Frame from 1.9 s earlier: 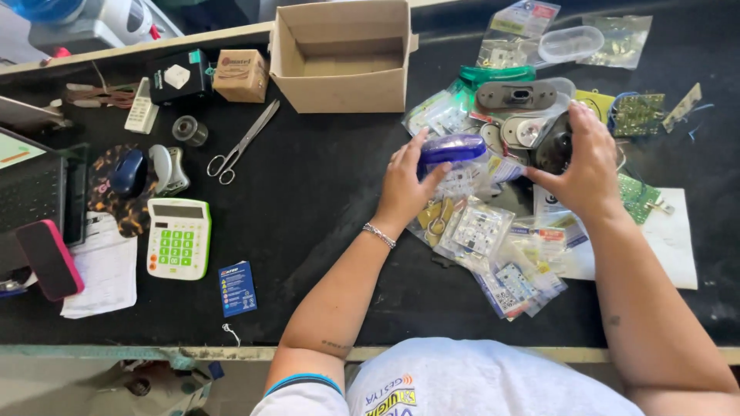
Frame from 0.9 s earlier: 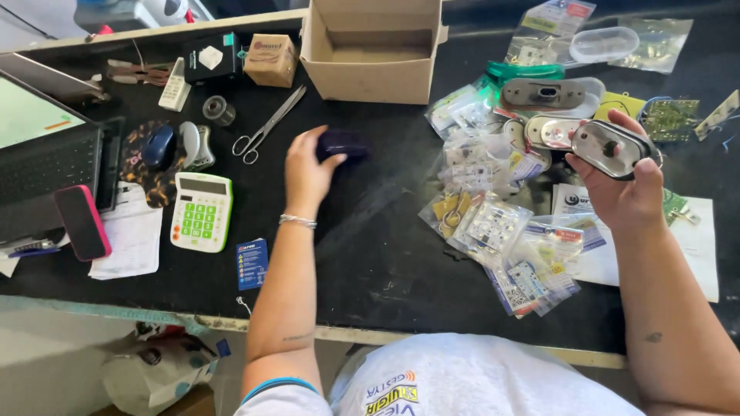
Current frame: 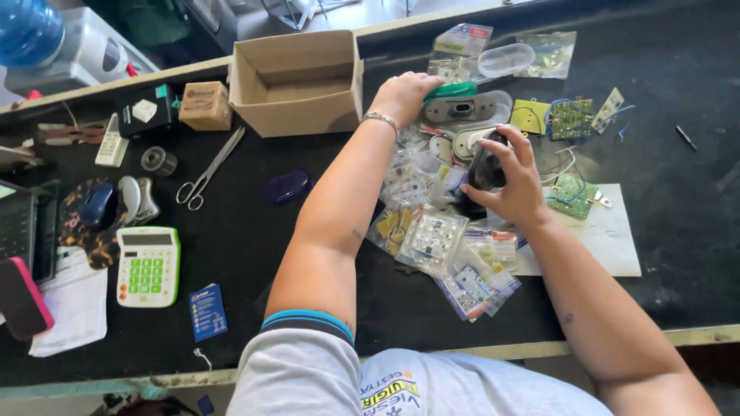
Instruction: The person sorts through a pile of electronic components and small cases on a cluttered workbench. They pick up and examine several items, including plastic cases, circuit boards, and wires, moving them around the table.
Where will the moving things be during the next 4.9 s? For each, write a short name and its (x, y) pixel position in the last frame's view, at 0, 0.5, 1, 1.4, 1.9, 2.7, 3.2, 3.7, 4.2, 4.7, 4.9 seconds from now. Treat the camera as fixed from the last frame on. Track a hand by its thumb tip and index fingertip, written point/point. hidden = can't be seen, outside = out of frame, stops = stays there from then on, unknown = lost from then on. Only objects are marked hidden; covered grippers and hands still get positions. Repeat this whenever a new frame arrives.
stack of green oval plastic covers: (451, 91) (405, 93) (287, 210) (281, 225) (262, 239) stops
black oval lamp housing: (487, 169) (489, 166) (487, 167) (486, 169) (477, 172) (479, 198) stops
gray and white oval backing plates: (473, 142) (473, 142) (473, 142) (473, 142) (473, 142) (484, 141) (533, 120) (396, 229) (401, 232) (709, 101) (726, 163)
left hand: (416, 95)/(446, 82) (398, 113)/(395, 84) (281, 215)/(287, 200) (307, 212)/(288, 158) (291, 219)/(274, 178) (423, 228)/(421, 200) (421, 224)/(421, 202) (433, 241)/(396, 197) (431, 245)/(419, 198) (448, 259)/(442, 212) (452, 265)/(448, 219)
right hand: (465, 185)/(480, 144) (469, 180)/(486, 140) (471, 174)/(488, 137) (470, 177)/(484, 139) (456, 191)/(469, 145) (491, 169)/(500, 123) (543, 131)/(548, 120) (411, 262)/(412, 214) (419, 261)/(412, 217) (680, 136)/(736, 98) (697, 177)/outside

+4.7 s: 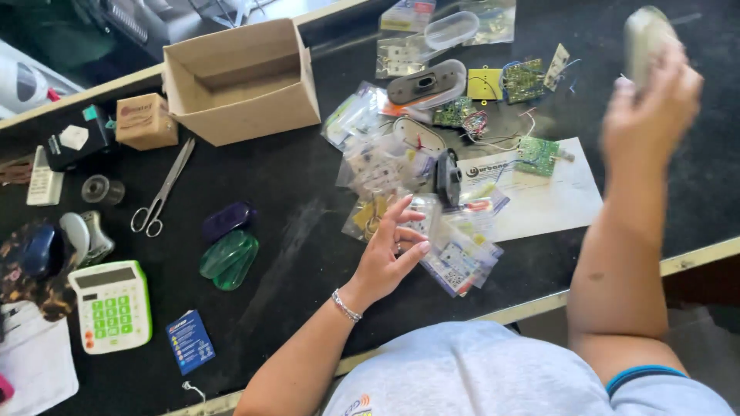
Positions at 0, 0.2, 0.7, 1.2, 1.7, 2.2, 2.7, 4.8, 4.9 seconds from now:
black oval lamp housing: (447, 178) (447, 178) (447, 178) (599, 86) (640, 115) stops
gray and white oval backing plates: (649, 49) (668, 106) (647, 98) stops
orange oval lamp with gray back: (423, 83) (423, 83) (423, 83) (423, 83) (423, 83) (413, 77) (495, 95) hidden (642, 163)
left hand: (426, 246)/(412, 199) (431, 250)/(419, 205) (433, 250)/(425, 206) (433, 252)/(425, 208) (435, 251)/(433, 208) (431, 256)/(439, 216) (436, 259)/(446, 221) (432, 253)/(431, 253) (432, 252)/(432, 253)
right hand: (624, 87)/(669, 43) (642, 123)/(683, 115) (478, 190)/(467, 124) (553, 110)/(606, 51) (566, 94)/(597, 55) (423, 92)/(418, 64) (521, 90)/(480, 84) unknown

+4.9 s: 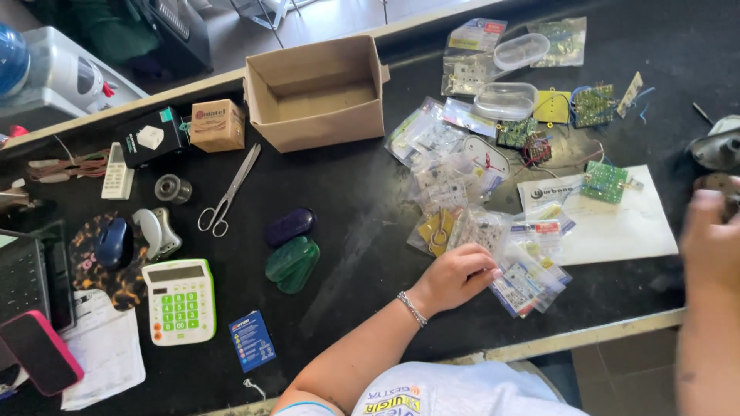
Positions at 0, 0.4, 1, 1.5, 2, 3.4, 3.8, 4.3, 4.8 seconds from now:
clear oval plastic cover: (505, 101) (500, 102) (522, 54) (501, 65) (333, 257) (316, 256) stops
clear oval plastic cover: (521, 51) (521, 51) (520, 49) (498, 61) (332, 261) (328, 250) stops
left hand: (497, 273)/(495, 273) (492, 276)/(488, 278) (496, 271)/(489, 274) (496, 268)/(491, 272) (502, 267)/(490, 268) (617, 295)/(601, 302) (611, 283)/(604, 293) (608, 280)/(593, 290) (613, 281)/(581, 284)

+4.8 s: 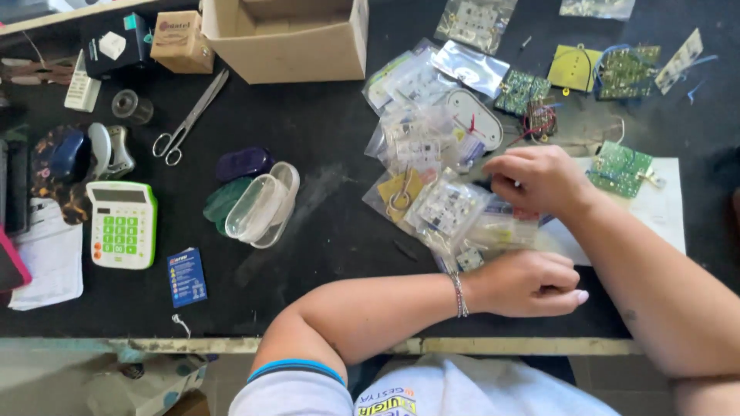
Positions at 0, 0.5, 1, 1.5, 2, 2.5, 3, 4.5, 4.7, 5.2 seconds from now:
small LED circuit board with wire leads: (540, 120) (540, 120) (541, 115) (568, 95) (582, 103) (635, 78) (487, 194) (472, 231) (475, 232) (418, 194)
small green circuit board with red and black wires: (521, 94) (521, 94) (521, 94) (519, 106) (526, 119) (522, 127) (491, 173) (534, 207) stops
left hand: (583, 297)/(547, 294) (582, 332)/(545, 325) (579, 333)/(545, 326) (528, 284)/(507, 285) (494, 226)/(488, 208) (488, 221)/(483, 200) (478, 212)/(458, 183) (460, 221)/(454, 203) (461, 219)/(454, 207) (400, 195)/(389, 186)
right hand: (489, 175)/(489, 172) (646, 99)/(667, 81) (536, 140)/(560, 105) (605, 94)/(596, 96) (620, 87)/(615, 89) (674, 73)/(669, 83) (521, 180)/(516, 180) (475, 277)/(476, 197) (466, 256)/(465, 213) (531, 195)/(528, 191)

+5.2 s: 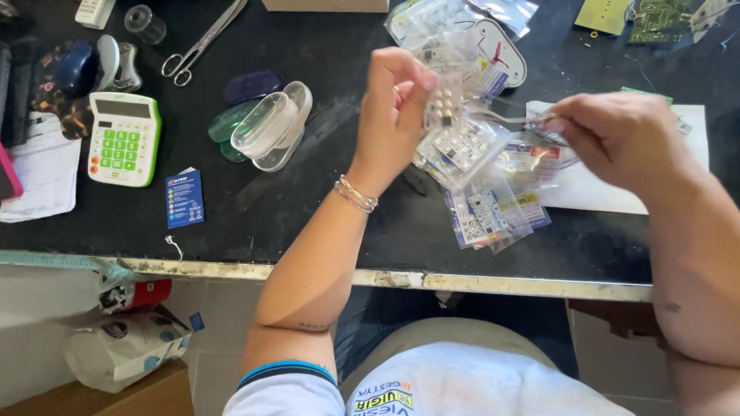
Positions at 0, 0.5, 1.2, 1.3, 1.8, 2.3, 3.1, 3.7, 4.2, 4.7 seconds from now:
small LED circuit board with wire leads: (443, 102) (432, 89) (485, 162) (481, 157) (429, 107) (426, 111) (407, 78) (440, 91) (503, 138) (524, 119)
small green circuit board with red and black wires: (562, 125) (562, 125) (562, 125) (562, 125) (562, 125) (562, 125) (568, 112) (574, 105) stops
left hand: (430, 78)/(417, 76) (422, 70)/(408, 73) (505, 170)/(508, 117) (506, 168)/(517, 135) (455, 108)/(451, 103) (460, 110)/(438, 95) (425, 89)/(416, 69) (472, 112)/(441, 62) (509, 160)/(497, 97) (501, 150)/(500, 166)
right hand: (558, 121)/(553, 120) (596, 77)/(596, 82) (484, 177)/(497, 166) (487, 174)/(495, 159) (556, 119)/(556, 115) (565, 119)/(559, 115) (616, 56)/(604, 56) (574, 89)/(575, 56) (526, 144)/(525, 130) (548, 135)/(529, 108)

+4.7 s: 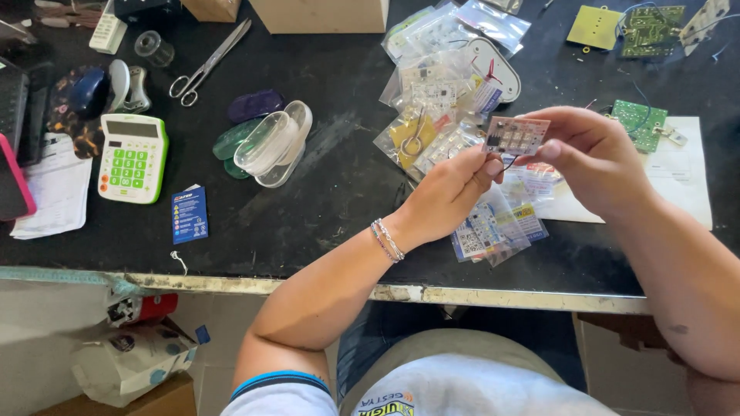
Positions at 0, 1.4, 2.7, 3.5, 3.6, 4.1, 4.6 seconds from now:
small LED circuit board with wire leads: (516, 136) (559, 94) (506, 193) (513, 166) (508, 165) (516, 163) (509, 176)
left hand: (494, 167)/(494, 182) (496, 186)/(484, 176) (427, 109)/(437, 90) (494, 159)/(465, 128) (492, 157)/(464, 114) (490, 155)/(494, 114) (487, 152)/(507, 120)
right hand: (540, 152)/(521, 125) (565, 107)/(567, 108) (525, 212)/(520, 182) (526, 187)/(523, 149) (526, 186)/(518, 146) (537, 186)/(510, 132) (527, 199)/(503, 151)

